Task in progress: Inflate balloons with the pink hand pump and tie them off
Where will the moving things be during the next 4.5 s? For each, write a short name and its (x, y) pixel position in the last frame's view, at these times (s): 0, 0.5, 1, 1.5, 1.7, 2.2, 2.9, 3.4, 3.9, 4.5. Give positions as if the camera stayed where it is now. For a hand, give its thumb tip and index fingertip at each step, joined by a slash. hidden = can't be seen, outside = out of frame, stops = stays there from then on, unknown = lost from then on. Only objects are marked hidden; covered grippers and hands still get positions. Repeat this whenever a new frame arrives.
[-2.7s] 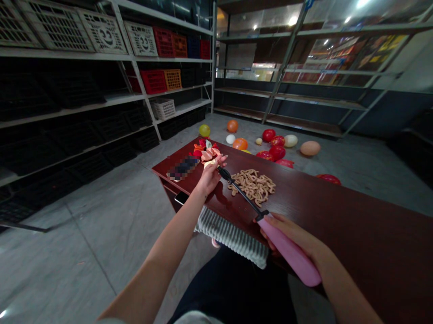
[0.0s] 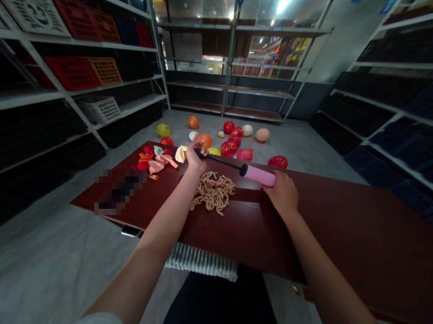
pink hand pump: (253, 174) (248, 171) (240, 174) (235, 174) (236, 173) (248, 172) (247, 176) (236, 179) (231, 176) (242, 176)
pale yellow balloon: (181, 154) (180, 161) (183, 152) (181, 152) (177, 152) (167, 151) (171, 151) (184, 151) (174, 154) (163, 152)
left hand: (199, 142)/(197, 135) (199, 152)/(197, 142) (210, 155)/(209, 160) (208, 153)/(206, 159) (204, 152)/(201, 157) (196, 149)/(191, 155) (197, 151)/(194, 156) (211, 155)/(209, 163) (188, 143)/(199, 155) (182, 143)/(183, 155)
right hand: (267, 184)/(272, 173) (263, 178)/(266, 169) (254, 182)/(258, 171) (249, 184)/(253, 174) (251, 183)/(255, 173) (265, 180)/(269, 170) (260, 185)/(265, 176) (246, 191)/(252, 182) (243, 187)/(250, 178) (254, 185)/(262, 177)

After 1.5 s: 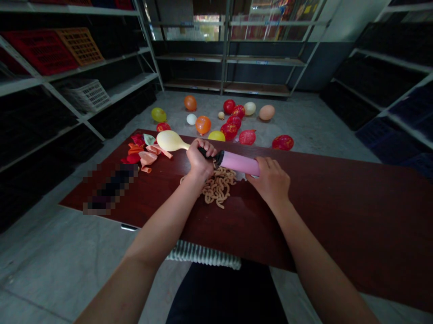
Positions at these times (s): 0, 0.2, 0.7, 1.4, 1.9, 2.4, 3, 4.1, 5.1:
pink hand pump: (235, 162) (237, 161) (250, 159) (249, 163) (236, 168) (231, 164) (243, 164) (231, 164) (247, 163)
pale yellow balloon: (170, 140) (165, 142) (153, 141) (156, 140) (172, 140) (162, 144) (149, 142) (161, 142) (145, 143)
left hand: (203, 139)/(200, 147) (198, 139)/(195, 146) (188, 136)/(183, 143) (189, 138)/(185, 145) (206, 143)/(203, 152) (178, 129)/(191, 143) (171, 130)/(173, 144) (187, 132)/(191, 147) (172, 131)/(176, 144)
right hand: (251, 172)/(255, 160) (254, 170)/(258, 159) (269, 167)/(275, 155) (264, 173)/(269, 162) (248, 179)/(254, 170) (244, 175)/(252, 165) (257, 173)/(266, 163) (243, 174)/(254, 163) (259, 170)/(269, 159)

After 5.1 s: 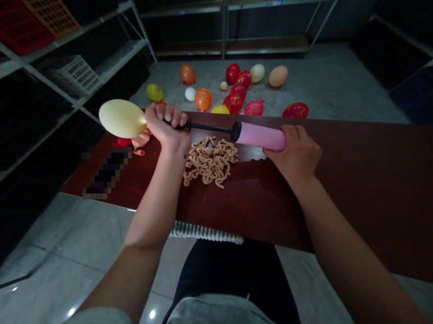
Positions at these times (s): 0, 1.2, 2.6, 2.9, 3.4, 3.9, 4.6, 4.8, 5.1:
pink hand pump: (252, 135) (246, 133) (231, 141) (246, 138) (264, 133) (237, 142) (236, 139) (242, 135) (252, 134)
pale yellow balloon: (122, 119) (121, 119) (143, 119) (136, 124) (127, 123) (143, 120) (139, 122) (132, 123) (129, 126)
left hand: (155, 102)/(161, 117) (152, 97)/(164, 117) (177, 104)/(181, 124) (169, 106)/(171, 122) (160, 103)/(165, 121) (177, 105)/(183, 124) (173, 104)/(177, 121) (165, 102)/(170, 120) (156, 103)/(162, 119)
right hand: (266, 144)/(279, 130) (267, 141)/(279, 125) (242, 153)/(257, 141) (261, 147)/(275, 133) (279, 142)/(291, 126) (252, 154)/(262, 143) (253, 148)/(265, 133) (263, 143)/(275, 128) (271, 139)/(283, 128)

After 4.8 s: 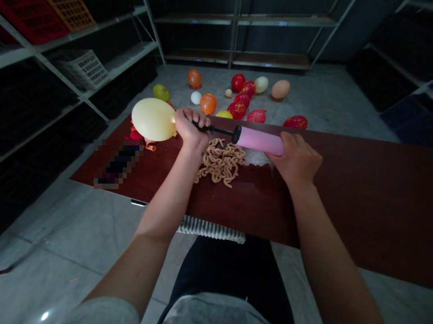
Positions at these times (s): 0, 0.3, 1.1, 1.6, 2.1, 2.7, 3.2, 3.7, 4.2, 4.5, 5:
pink hand pump: (252, 140) (261, 139) (245, 145) (244, 143) (257, 139) (245, 143) (244, 144) (242, 147) (255, 141) (256, 144) (244, 147)
pale yellow balloon: (154, 119) (149, 121) (171, 116) (160, 115) (147, 118) (144, 124) (147, 121) (163, 114) (136, 117) (143, 116) (167, 113)
left hand: (184, 103)/(188, 119) (176, 103)/(180, 118) (200, 104)/(204, 124) (193, 102)/(200, 120) (179, 101)/(185, 117) (156, 103)/(175, 119) (172, 104)/(178, 119) (197, 106)/(203, 126) (175, 103)/(176, 117) (173, 95)/(180, 118) (199, 106)/(204, 126)
right hand: (270, 149)/(281, 136) (277, 146)/(289, 136) (255, 158)/(266, 149) (254, 154)/(267, 143) (272, 146)/(283, 137) (257, 153)/(268, 143) (255, 156)/(265, 145) (246, 159)/(258, 152) (265, 150)/(278, 140) (262, 155)/(275, 145) (251, 160)/(263, 151)

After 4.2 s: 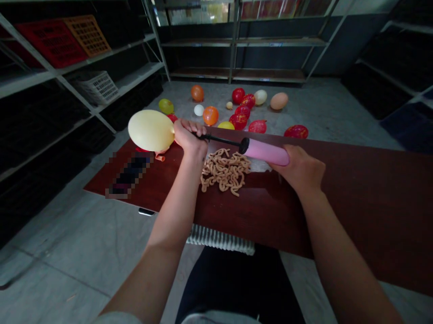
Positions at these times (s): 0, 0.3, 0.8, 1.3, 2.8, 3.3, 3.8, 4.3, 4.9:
pink hand pump: (260, 150) (260, 154) (249, 156) (246, 156) (269, 184) (264, 190) (276, 189) (278, 188) (266, 196)
pale yellow balloon: (151, 131) (157, 130) (179, 127) (177, 136) (193, 158) (143, 162) (142, 159) (195, 162) (128, 164)
left hand: (185, 118)/(187, 130) (184, 111)/(190, 131) (207, 120)/(212, 138) (204, 128)/(207, 138) (232, 153)/(235, 169) (187, 147)/(186, 162) (187, 141)/(195, 162) (236, 150)/(247, 175) (180, 149)/(183, 170)
right hand: (269, 159)/(282, 149) (267, 164)/(278, 154) (256, 168)/(267, 160) (254, 166)/(265, 157) (276, 193)/(283, 184) (271, 196)/(279, 188) (275, 192)/(286, 185) (278, 192)/(288, 186) (271, 197)/(280, 191)

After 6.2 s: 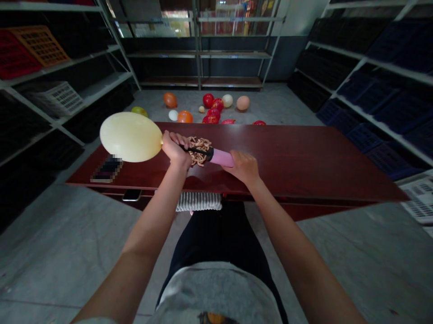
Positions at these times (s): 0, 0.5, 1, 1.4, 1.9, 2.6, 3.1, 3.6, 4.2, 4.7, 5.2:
pink hand pump: (219, 157) (221, 156) (229, 150) (217, 156) (216, 157) (228, 148) (217, 156) (218, 155) (223, 151) (218, 156) (225, 150)
pale yellow balloon: (131, 137) (106, 130) (165, 124) (148, 145) (107, 143) (166, 119) (132, 139) (120, 138) (156, 127) (103, 133) (101, 93)
left hand: (167, 129)/(174, 143) (147, 120)/(155, 136) (193, 120)/(202, 136) (180, 135)/(183, 145) (146, 128)/(153, 141) (193, 117)/(204, 133) (169, 129)/(176, 143) (156, 130)/(160, 142) (188, 126)/(196, 141) (159, 124)/(170, 144) (152, 97)/(167, 121)
right hand: (224, 163)/(231, 157) (225, 163)/(232, 156) (230, 158)/(236, 152) (222, 162)/(229, 156) (221, 164)/(227, 156) (228, 156)/(236, 150) (219, 163)/(226, 155) (221, 162)/(227, 154) (223, 159)/(231, 151) (218, 164)/(226, 154) (223, 159)/(232, 151)

